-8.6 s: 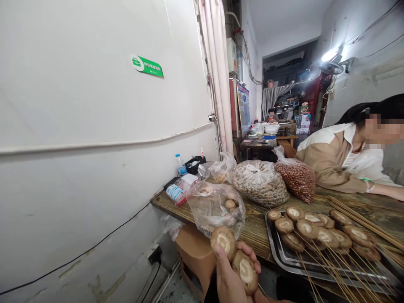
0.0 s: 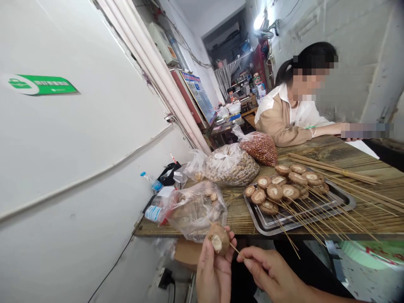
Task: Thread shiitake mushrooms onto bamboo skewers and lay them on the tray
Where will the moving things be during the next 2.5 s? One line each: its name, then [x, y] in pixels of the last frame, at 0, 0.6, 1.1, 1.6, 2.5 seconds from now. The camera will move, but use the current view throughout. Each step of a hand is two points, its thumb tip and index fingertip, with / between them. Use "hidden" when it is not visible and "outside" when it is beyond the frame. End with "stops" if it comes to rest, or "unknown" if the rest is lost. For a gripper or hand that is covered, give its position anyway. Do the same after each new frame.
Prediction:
large shiitake mushroom: [218, 240] [233, 247] [243, 245] [248, 244] [236, 275]
bamboo skewer: [234, 247] [222, 227] [231, 221] [234, 220] [220, 248]
left hand: [211, 241]/[217, 227] [227, 240]/[232, 231] [206, 197]/[206, 200] [209, 188]/[209, 190] [202, 235]/[201, 226]
right hand: [244, 259]/[237, 265] [246, 258]/[246, 273] [255, 252]/[256, 266] [259, 251]/[262, 267] [250, 280]/[263, 298]

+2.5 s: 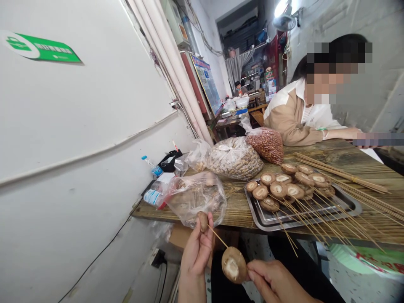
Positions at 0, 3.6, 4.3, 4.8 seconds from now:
left hand: [200, 223]/[200, 214] [196, 221]/[198, 214] [201, 222]/[202, 215] [205, 223]/[208, 216]
right hand: [248, 272]/[259, 290] [256, 278]/[264, 296] [254, 276]/[264, 295] [254, 272]/[261, 290]

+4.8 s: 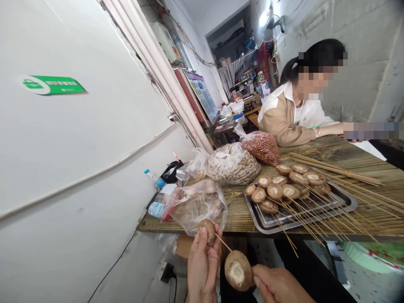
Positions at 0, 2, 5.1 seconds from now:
large shiitake mushroom: [238, 270] [223, 249] [204, 242]
small shiitake mushroom: [208, 231] [211, 228] [187, 231]
bamboo skewer: [223, 243] [238, 263] [238, 257]
left hand: [206, 230]/[208, 224] [223, 235]/[219, 224] [180, 237]/[193, 224]
right hand: [253, 275]/[261, 293] [358, 182]/[367, 190] [276, 290]/[250, 272]

